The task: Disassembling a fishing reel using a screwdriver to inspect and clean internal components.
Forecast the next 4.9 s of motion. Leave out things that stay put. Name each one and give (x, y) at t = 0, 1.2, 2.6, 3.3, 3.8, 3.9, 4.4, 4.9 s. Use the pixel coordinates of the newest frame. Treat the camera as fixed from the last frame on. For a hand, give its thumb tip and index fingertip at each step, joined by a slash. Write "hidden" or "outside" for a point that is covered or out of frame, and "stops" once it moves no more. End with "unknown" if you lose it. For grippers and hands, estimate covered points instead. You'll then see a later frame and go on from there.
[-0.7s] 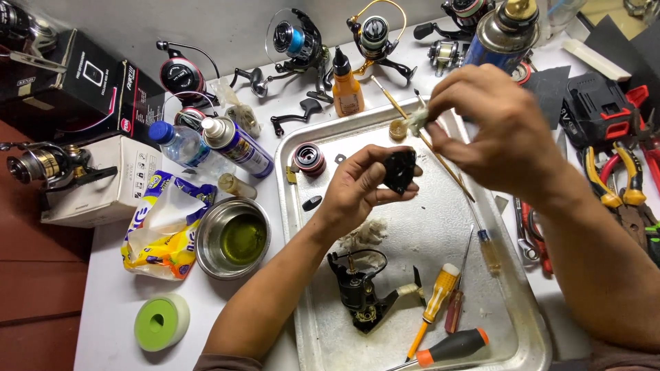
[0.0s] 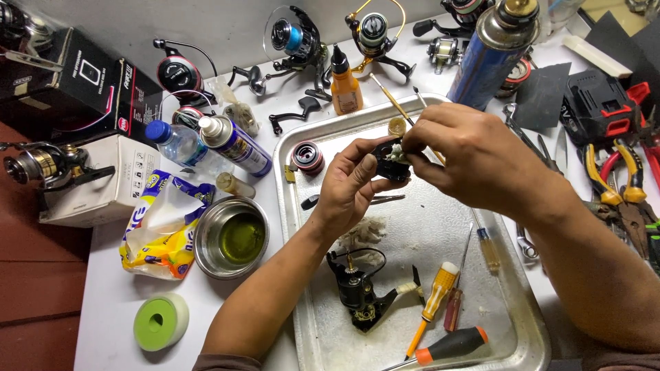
black reel side cover: (391, 162) (388, 156) (377, 149) (376, 145) (376, 145) (376, 145) (374, 142) (379, 145)
small white cleaning wad: (397, 154) (403, 149) (391, 143) (392, 145) (393, 147) (395, 143) (388, 139) (394, 139)
left hand: (372, 160)/(388, 145) (372, 166)/(381, 144) (357, 152)/(372, 136) (357, 155)/(368, 133) (358, 156)/(370, 132) (358, 156)/(369, 132) (358, 154)/(365, 130) (366, 162)/(372, 137)
right hand: (407, 151)/(412, 149) (407, 155)/(415, 150) (393, 151)/(399, 143) (394, 153)/(400, 151) (400, 155)/(401, 151) (398, 151)/(401, 147) (392, 160)/(395, 143) (398, 146)/(405, 140)

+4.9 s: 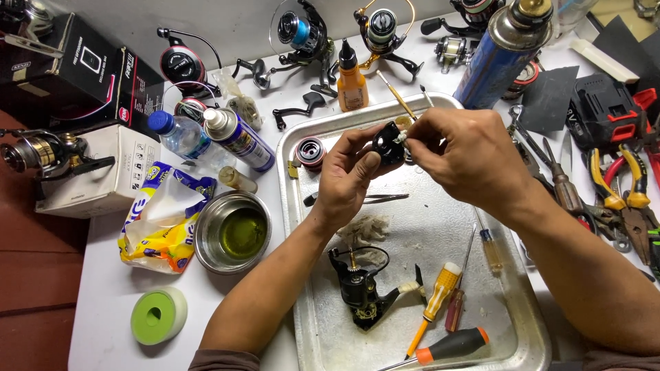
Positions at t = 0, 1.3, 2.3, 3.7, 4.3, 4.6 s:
black reel side cover: (388, 143) (383, 147) (382, 148) (381, 153) stops
small white cleaning wad: (402, 137) (384, 144) (380, 134) (372, 165) (385, 160) (380, 162)
left hand: (374, 159)/(380, 134) (368, 148)/(381, 132) (372, 157)/(372, 139) (362, 151)/(379, 144) stops
right hand: (406, 144)/(413, 139) (387, 150)/(394, 141) (390, 134)/(399, 131) (377, 174)/(379, 158) (395, 171)/(397, 155) (387, 173)/(387, 160)

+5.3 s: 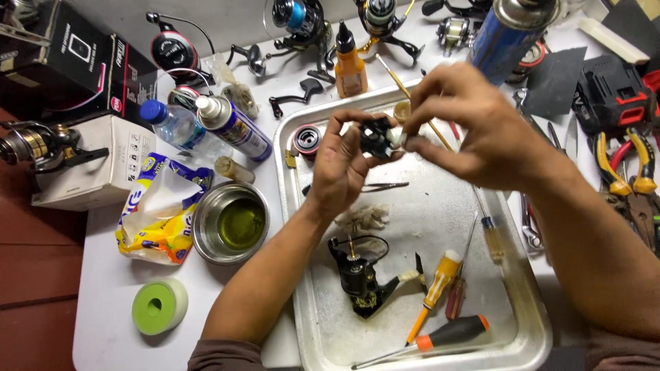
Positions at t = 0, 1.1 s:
black reel side cover: (376, 138) (309, 204)
small white cleaning wad: (398, 137) (359, 216)
left hand: (356, 130)/(366, 119) (289, 195)/(308, 181)
right hand: (408, 151)/(410, 135) (384, 239)/(376, 209)

